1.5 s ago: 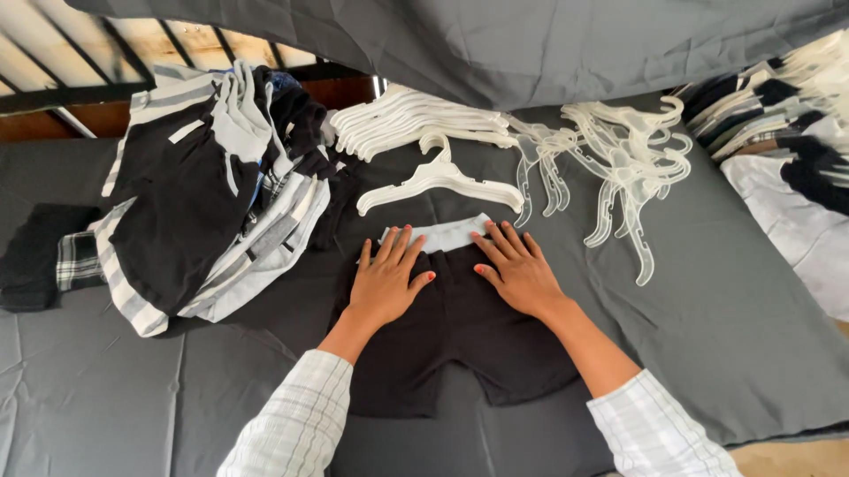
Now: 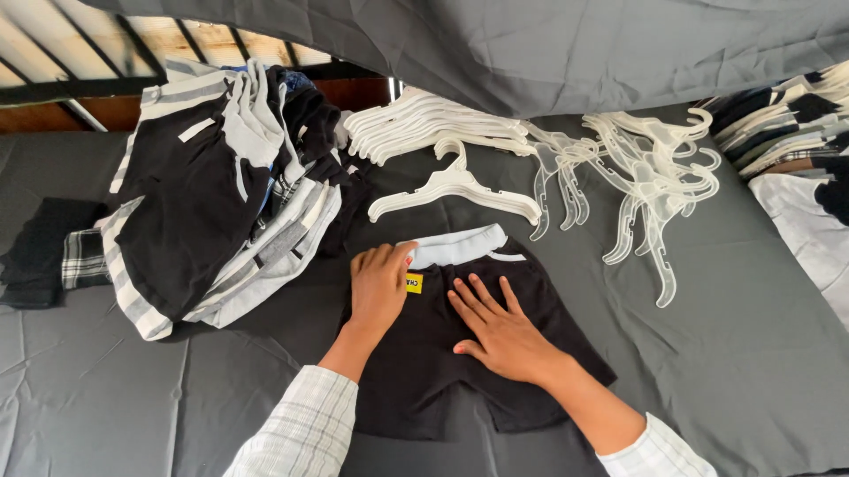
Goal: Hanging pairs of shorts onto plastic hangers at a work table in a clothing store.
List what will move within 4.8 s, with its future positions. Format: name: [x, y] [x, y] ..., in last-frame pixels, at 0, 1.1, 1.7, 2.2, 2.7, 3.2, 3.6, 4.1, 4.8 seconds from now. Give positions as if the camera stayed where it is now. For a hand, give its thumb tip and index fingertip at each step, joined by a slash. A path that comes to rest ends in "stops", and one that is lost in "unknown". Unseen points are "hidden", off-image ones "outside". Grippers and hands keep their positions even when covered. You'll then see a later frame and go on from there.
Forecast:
black shorts with grey waistband and yellow tag: [464, 331] [464, 331] [464, 331] [464, 331] [466, 333] [465, 348] [456, 340] [453, 303] [453, 310]
white plastic hanger: [455, 179] [455, 181] [465, 169] [611, 153] [623, 182] [512, 249] [493, 232] [521, 219] [459, 255]
left hand: [405, 265]/[413, 247] [408, 266]/[406, 259] [407, 263]/[404, 260] [403, 260]/[406, 259] [429, 281]/[441, 288] [434, 303]/[447, 320] [396, 287]/[402, 291] [373, 262]/[357, 265] [423, 288]/[420, 273]
right hand: [452, 349]/[452, 290] [470, 197]/[479, 169] [484, 183]/[499, 167] [640, 144]/[637, 147] [638, 176]/[622, 184] [523, 223]/[514, 226] [505, 222]/[508, 212] [537, 208]/[547, 200] [467, 258]/[476, 248]

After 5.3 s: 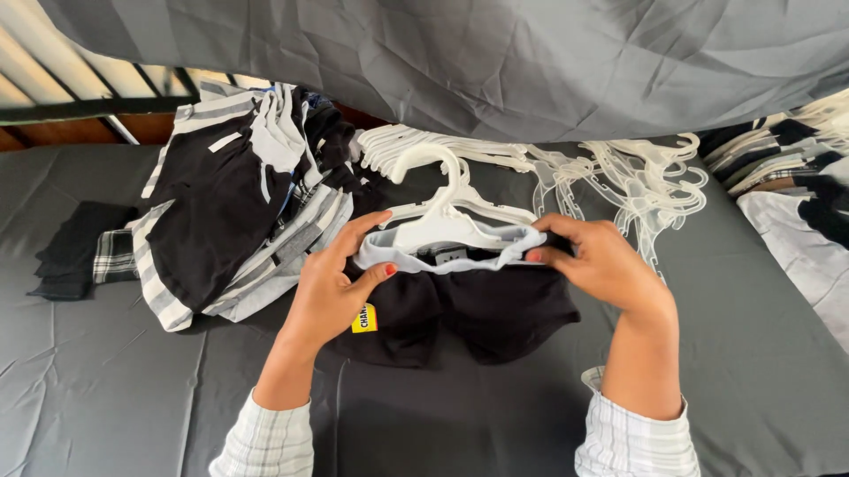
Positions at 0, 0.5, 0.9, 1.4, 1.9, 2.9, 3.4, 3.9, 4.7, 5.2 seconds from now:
black shorts with grey waistband and yellow tag: [448, 294] [453, 304] [475, 287] [444, 276] [439, 289] [502, 251] [457, 291] [428, 247] [461, 294] [467, 283]
white plastic hanger: [442, 225] [447, 227] [458, 207] [434, 185] [463, 211] [571, 149] [473, 201] [373, 133] [482, 206] [495, 209]
left hand: [392, 268]/[388, 217] [396, 264]/[392, 241] [387, 265]/[388, 236] [350, 239]/[345, 230] [371, 257]/[368, 242] [360, 262]/[339, 271] [368, 257]/[361, 264] [291, 210]/[291, 232] [372, 244]/[372, 255] [341, 253]/[364, 236]
right hand: [529, 259]/[525, 234] [520, 250]/[519, 237] [562, 216]/[559, 216] [545, 258]/[555, 188] [517, 242]/[527, 199] [628, 186]/[640, 208] [565, 205]/[553, 212] [549, 241]/[551, 201] [534, 245]/[546, 236] [553, 233]/[569, 226]

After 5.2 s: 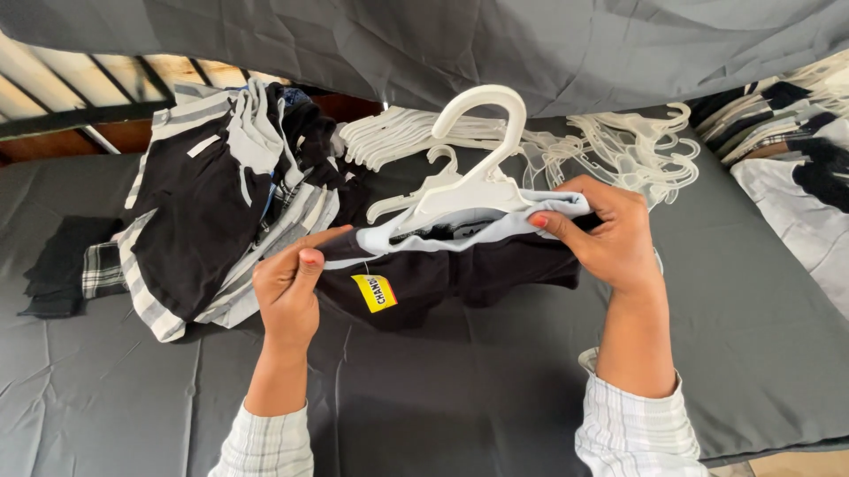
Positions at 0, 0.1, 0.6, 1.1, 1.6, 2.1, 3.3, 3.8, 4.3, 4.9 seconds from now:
black shorts with grey waistband and yellow tag: [448, 272] [446, 265] [432, 280] [472, 278] [499, 212] [554, 137] [758, 104] outside outside outside
white plastic hanger: [471, 195] [478, 187] [440, 197] [524, 171] [620, 94] [716, 25] outside outside outside outside
left hand: [314, 250]/[340, 230] [301, 248]/[334, 230] [341, 246]/[331, 257] [360, 312]/[349, 243] [318, 238]/[305, 251] [461, 293]/[438, 234] [495, 323]/[498, 333] [488, 320]/[495, 329] [480, 316]/[488, 326] [480, 315]/[489, 327]
right hand: [532, 216]/[548, 208] [535, 213]/[550, 203] [517, 261]/[513, 202] [574, 230]/[580, 213] [646, 183]/[653, 167] [664, 160]/[651, 139] [785, 162]/[785, 158] outside outside outside

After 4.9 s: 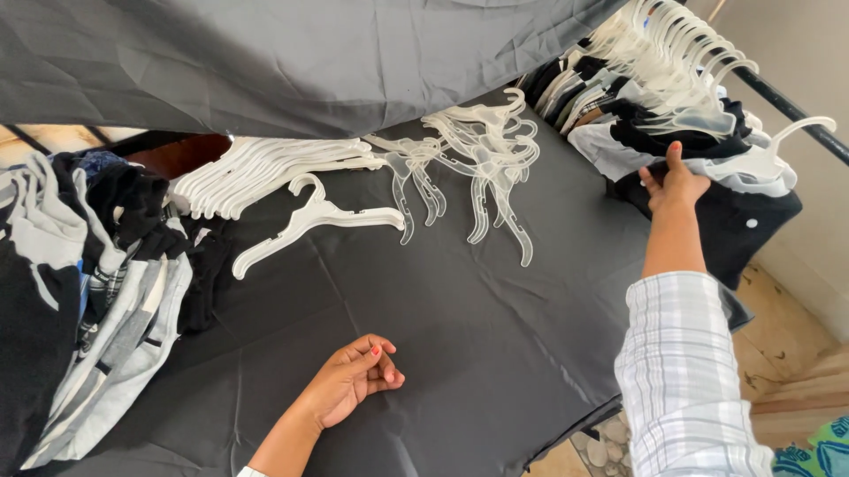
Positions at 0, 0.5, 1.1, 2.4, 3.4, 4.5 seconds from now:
black shorts with grey waistband and yellow tag: [723, 215] [717, 200] [686, 191] stops
white plastic hanger: [759, 163] [752, 154] [702, 132] stops
translucent plastic hanger: [501, 180] [501, 180] [501, 180] [815, 194] [802, 103] [635, 154]
right hand: [676, 138]/[693, 161] [773, 154]/[691, 124] [580, 158]/[581, 169] [744, 242]/[756, 220] [746, 169]/[746, 149] [634, 195]/[634, 193]

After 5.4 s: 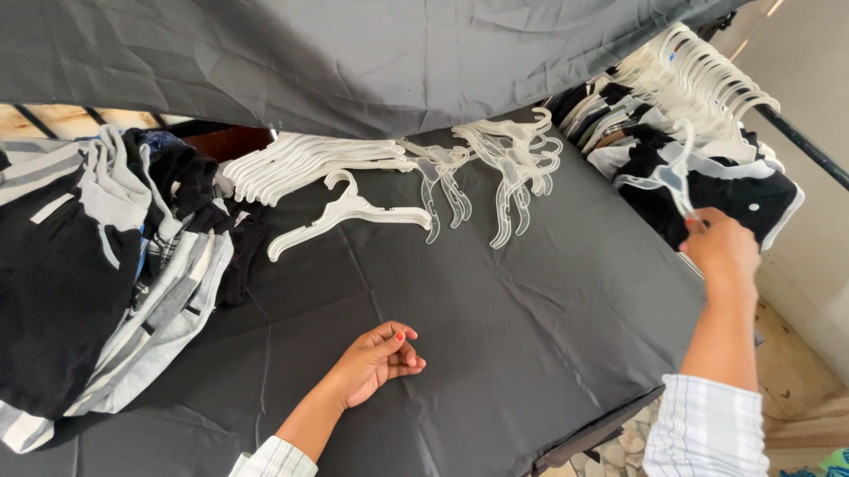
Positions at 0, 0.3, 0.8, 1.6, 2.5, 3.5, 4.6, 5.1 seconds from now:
translucent plastic hanger: [673, 175] [664, 159] [800, 193] [593, 177] [520, 216] stops
black shorts with pale waistband and white tag: [60, 289] [60, 289] [60, 289] [60, 289] [60, 289] [60, 289] [366, 354] [349, 298]
left hand: [403, 335]/[413, 340] [402, 331]/[412, 340] [401, 333]/[412, 339] [405, 331]/[414, 338] [341, 297]/[345, 287] [89, 315]/[87, 308] [296, 327]/[287, 307] [248, 295]/[236, 294]
right hand: [697, 227]/[689, 218] [665, 217]/[660, 208] [727, 236]/[728, 221] [579, 220]/[574, 217] [403, 250]/[407, 226] [402, 251]/[399, 242] [409, 308]/[411, 277] [449, 225]/[458, 224]

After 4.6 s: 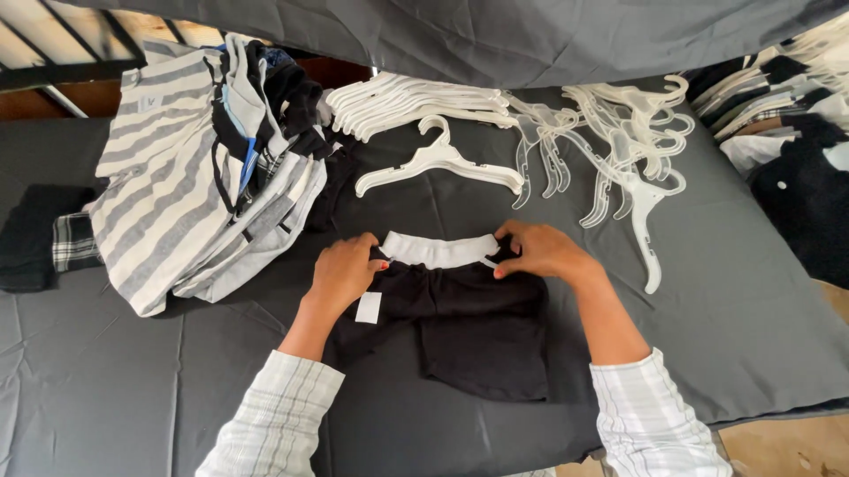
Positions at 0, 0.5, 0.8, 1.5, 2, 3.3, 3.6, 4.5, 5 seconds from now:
black shorts with pale waistband and white tag: [444, 305] [457, 248] [502, 286] [451, 286] [451, 286] [451, 286] [451, 286] [474, 289] [411, 306]
left hand: [381, 264]/[374, 243] [356, 224]/[345, 221] [289, 274]/[326, 277] [449, 289]/[446, 247] [430, 309]/[429, 275] [430, 287]/[424, 247] [450, 342]/[454, 298] [443, 311]/[452, 282] [346, 246]/[387, 254]
right hand: [495, 270]/[501, 239] [571, 191]/[580, 192] [670, 236]/[676, 239] [449, 282]/[450, 241] [486, 286]/[496, 244] [492, 261]/[496, 225] [465, 326]/[460, 278] [599, 243]/[607, 227] [377, 400]/[340, 363]

